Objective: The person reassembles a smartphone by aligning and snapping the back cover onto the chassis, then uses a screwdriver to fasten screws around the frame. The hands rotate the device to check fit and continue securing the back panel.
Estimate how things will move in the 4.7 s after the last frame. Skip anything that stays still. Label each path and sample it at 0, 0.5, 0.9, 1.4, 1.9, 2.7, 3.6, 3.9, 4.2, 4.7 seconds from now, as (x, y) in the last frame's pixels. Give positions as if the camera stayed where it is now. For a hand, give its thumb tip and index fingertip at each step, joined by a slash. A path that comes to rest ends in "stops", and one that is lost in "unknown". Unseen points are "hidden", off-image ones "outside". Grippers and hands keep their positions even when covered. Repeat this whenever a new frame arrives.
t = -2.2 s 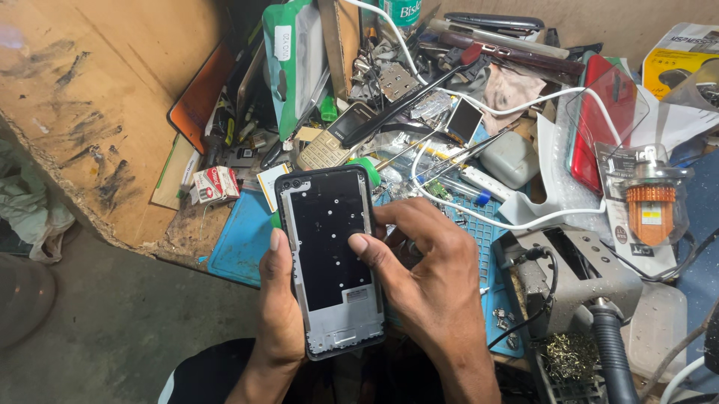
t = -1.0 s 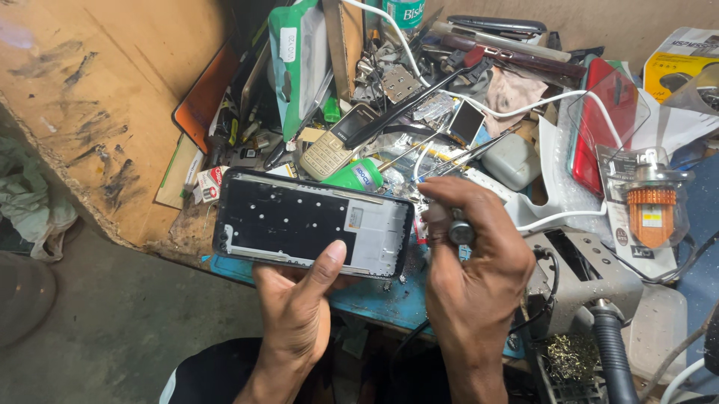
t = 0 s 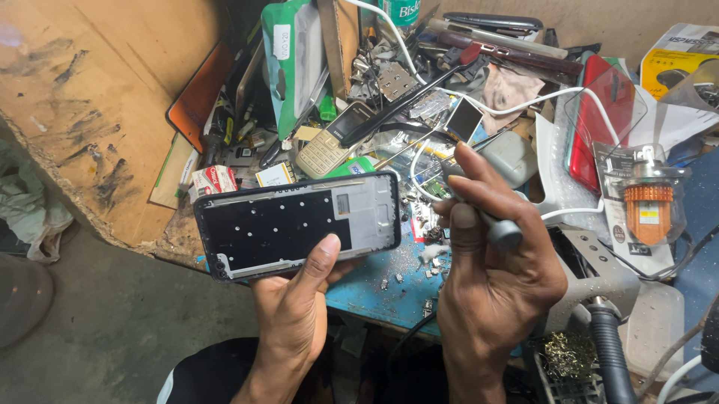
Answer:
black smartphone chassis: (298, 227) (300, 225) (301, 225) (302, 226) (304, 227) (311, 231) stops
gray precision screwdriver: (485, 215) (455, 205) (454, 205) (450, 205) (451, 207) (457, 208) (458, 209) (458, 208) (456, 207) (461, 213)
left hand: (332, 246)/(331, 231) (334, 245)/(330, 223) (335, 244)/(333, 225) (336, 244)/(337, 228) (338, 244)/(335, 224) (345, 252)/(330, 225) stops
right hand: (454, 201)/(458, 181) (443, 205)/(448, 182) (442, 205)/(447, 183) (428, 206)/(447, 186) (424, 205)/(459, 181) (427, 203)/(473, 175) (429, 203)/(479, 172) (434, 203)/(477, 173) (430, 204)/(471, 173) (436, 202)/(471, 190)

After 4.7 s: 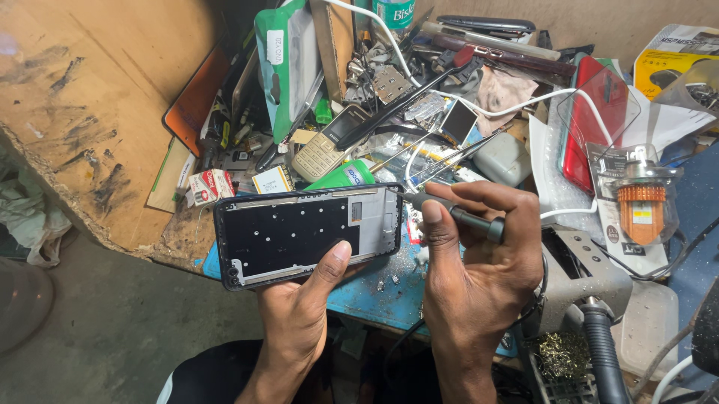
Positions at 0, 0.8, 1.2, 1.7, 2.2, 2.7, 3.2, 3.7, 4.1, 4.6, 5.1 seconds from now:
black smartphone chassis: (308, 236) (307, 235) (306, 233) (302, 232) (301, 225) (311, 201) (319, 205) (305, 197) (318, 214) stops
gray precision screwdriver: (453, 213) (455, 214) (450, 206) (446, 209) (458, 210) (456, 207) (467, 208) (461, 207) (480, 214) (466, 210) (467, 210)
left hand: (342, 256)/(328, 228) (340, 255)/(333, 232) (339, 253)/(332, 232) (336, 251)/(329, 228) (335, 244)/(322, 217) (343, 223)/(331, 193) (347, 227)/(339, 203) (336, 218)/(324, 195) (345, 240)/(338, 214) (343, 231)/(336, 207) (347, 236)/(336, 210)
right hand: (429, 203)/(462, 191) (426, 206)/(471, 184) (420, 208)/(468, 170) (414, 210)/(465, 177) (431, 208)/(482, 189) (436, 209)/(478, 191) (442, 206)/(486, 191) (440, 209)/(479, 188) (463, 211)/(507, 203) (450, 209)/(492, 188) (440, 205)/(499, 180)

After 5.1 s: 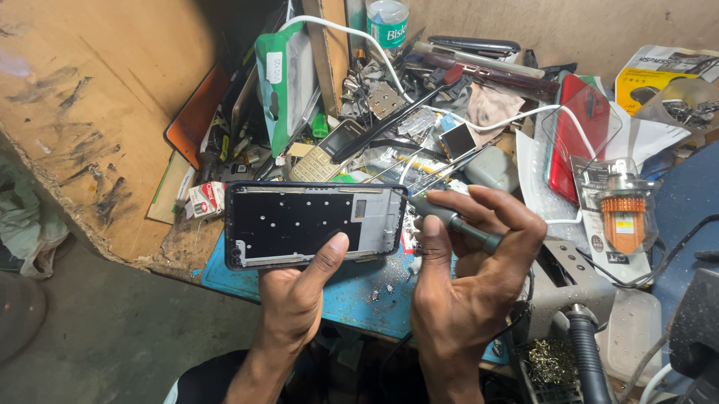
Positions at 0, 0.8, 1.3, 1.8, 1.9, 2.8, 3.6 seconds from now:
black smartphone chassis: (316, 224) (316, 227) (317, 229) (315, 228) (316, 227) (301, 223) (303, 224)
gray precision screwdriver: (453, 221) (447, 227) (453, 229) (447, 229) (445, 230) (442, 231) (439, 222)
right hand: (428, 217)/(481, 193) (416, 220)/(455, 211) (421, 218)/(463, 208) (415, 220)/(455, 205) (412, 219)/(446, 204) (418, 227)/(459, 207) (412, 223)/(455, 199)

